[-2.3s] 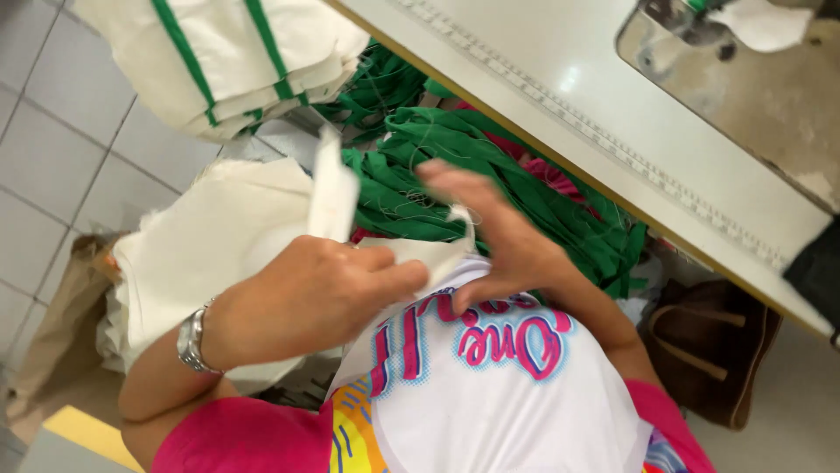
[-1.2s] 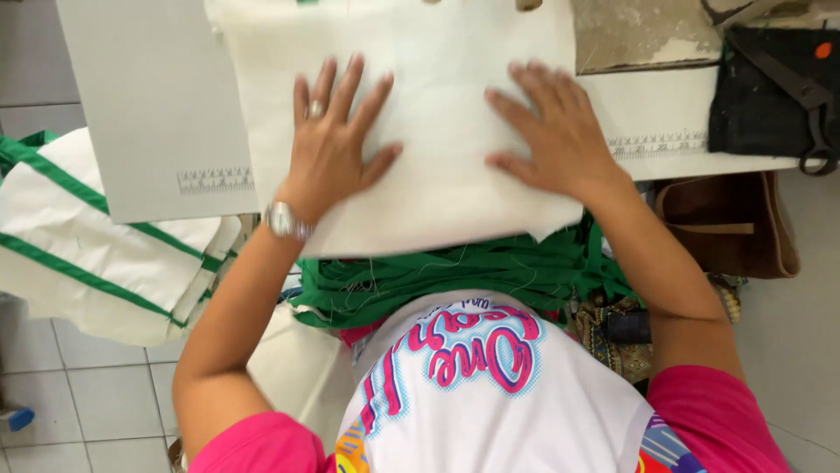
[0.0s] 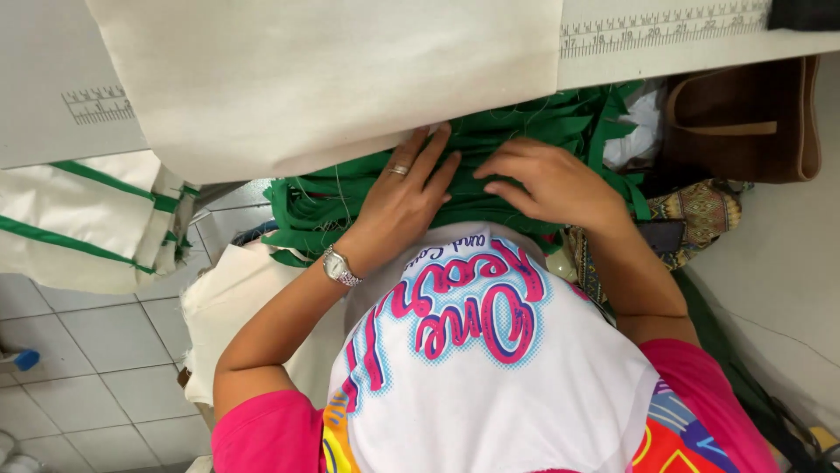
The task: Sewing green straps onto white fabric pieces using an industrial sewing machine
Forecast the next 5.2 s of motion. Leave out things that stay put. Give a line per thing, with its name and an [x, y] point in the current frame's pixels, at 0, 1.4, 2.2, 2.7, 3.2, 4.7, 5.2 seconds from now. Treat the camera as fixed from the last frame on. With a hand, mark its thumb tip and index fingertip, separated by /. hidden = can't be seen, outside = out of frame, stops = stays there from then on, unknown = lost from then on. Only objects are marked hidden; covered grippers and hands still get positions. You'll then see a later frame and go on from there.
plain white fabric panel: [341, 59] [341, 59] [341, 59] [341, 59] [341, 59] [341, 23] [349, 30]
green strap: hidden [299, 156] [283, 167] [431, 119] [430, 137] [423, 133] [429, 139]
left hand: [448, 186]/[455, 150] outside [39, 19]/[61, 19] outside outside outside outside
right hand: [485, 187]/[478, 170] [588, 157]/[584, 188] [337, 172]/[320, 172] [433, 112]/[402, 98] [453, 86]/[429, 67] outside unknown

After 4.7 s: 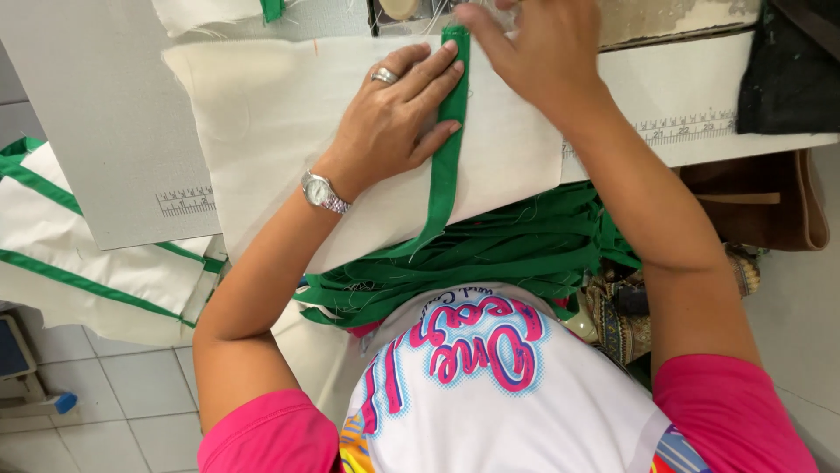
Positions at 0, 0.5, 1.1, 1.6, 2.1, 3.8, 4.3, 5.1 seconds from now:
plain white fabric panel: [367, 151] [374, 155] [368, 152] [369, 151] [367, 134] [365, 115] [382, 118] [382, 118]
green strap: [434, 223] [438, 227] [439, 227] [440, 224] [435, 205] [418, 193] stops
dark metal scissors: [814, 34] [814, 34] [814, 34] [814, 34] [814, 34] [830, 83] [826, 24] hidden
white fabric panel with sewn green straps: [236, 12] [236, 12] [236, 12] [236, 12] [236, 12] [236, 12] outside hidden
left hand: [458, 122]/[460, 65] [458, 129]/[456, 73] [455, 129]/[453, 79] [455, 120]/[450, 65] [450, 90]/[440, 31] [440, 63]/[424, 15] outside [185, 69]/[192, 82]

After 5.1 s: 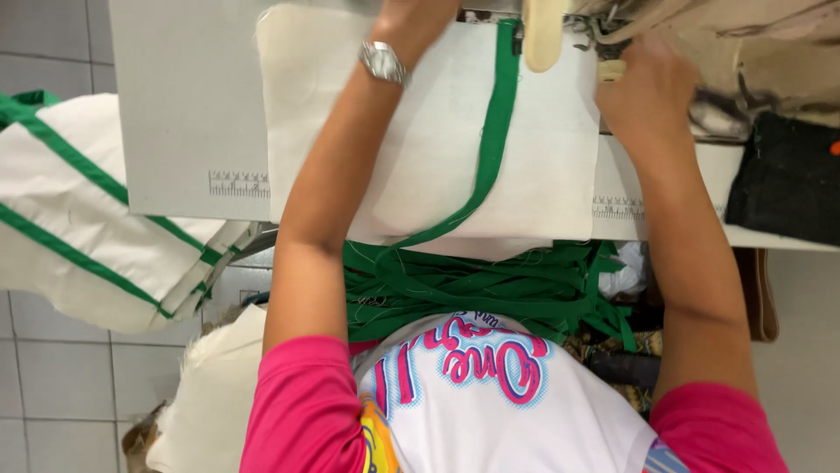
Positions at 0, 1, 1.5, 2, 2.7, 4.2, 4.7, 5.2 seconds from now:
plain white fabric panel: [433, 131] [433, 131] [433, 131] [433, 131] [435, 143] [436, 183] [437, 175] [433, 175]
green strap: [469, 210] [469, 210] [469, 210] [469, 210] [494, 221] [493, 275] [497, 270] [505, 268]
dark metal scissors: hidden [648, 134] [703, 148] [768, 165] hidden hidden hidden hidden
white fabric panel with sewn green straps: hidden [81, 254] [58, 245] [142, 257] stops
left hand: [266, 59]/[264, 72] [168, 269]/[164, 254] [189, 307]/[147, 276] [365, 249]/[364, 239] [501, 230]/[496, 203] [492, 281]/[477, 275] [493, 283]/[478, 280] [493, 186]/[506, 162]
right hand: [606, 59]/[629, 76] [656, 149]/[644, 150] unknown

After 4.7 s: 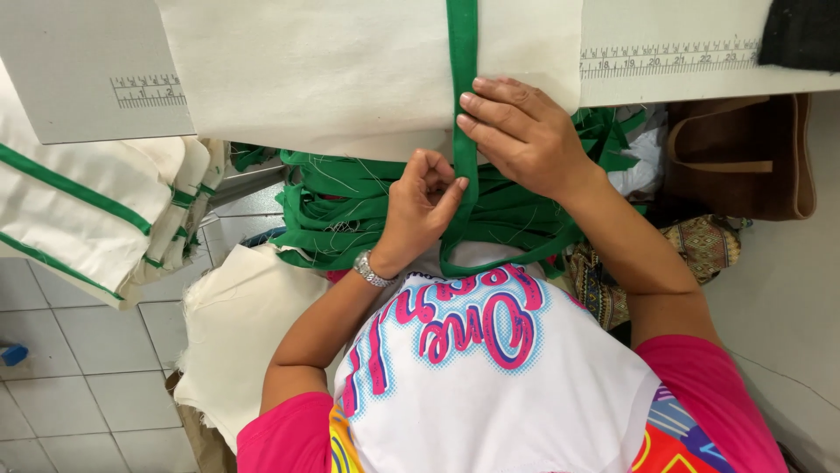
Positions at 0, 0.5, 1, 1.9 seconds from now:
plain white fabric panel: [378, 53] [375, 54] [370, 31] outside
green strap: [465, 164] [472, 158] [468, 152] [464, 94]
left hand: [464, 181]/[445, 180] [445, 51]/[455, 11] [483, 55]/outside outside
right hand: [469, 132]/[461, 119] [478, 126]/[460, 117] [472, 127]/[458, 116] [468, 50]/[457, 38]

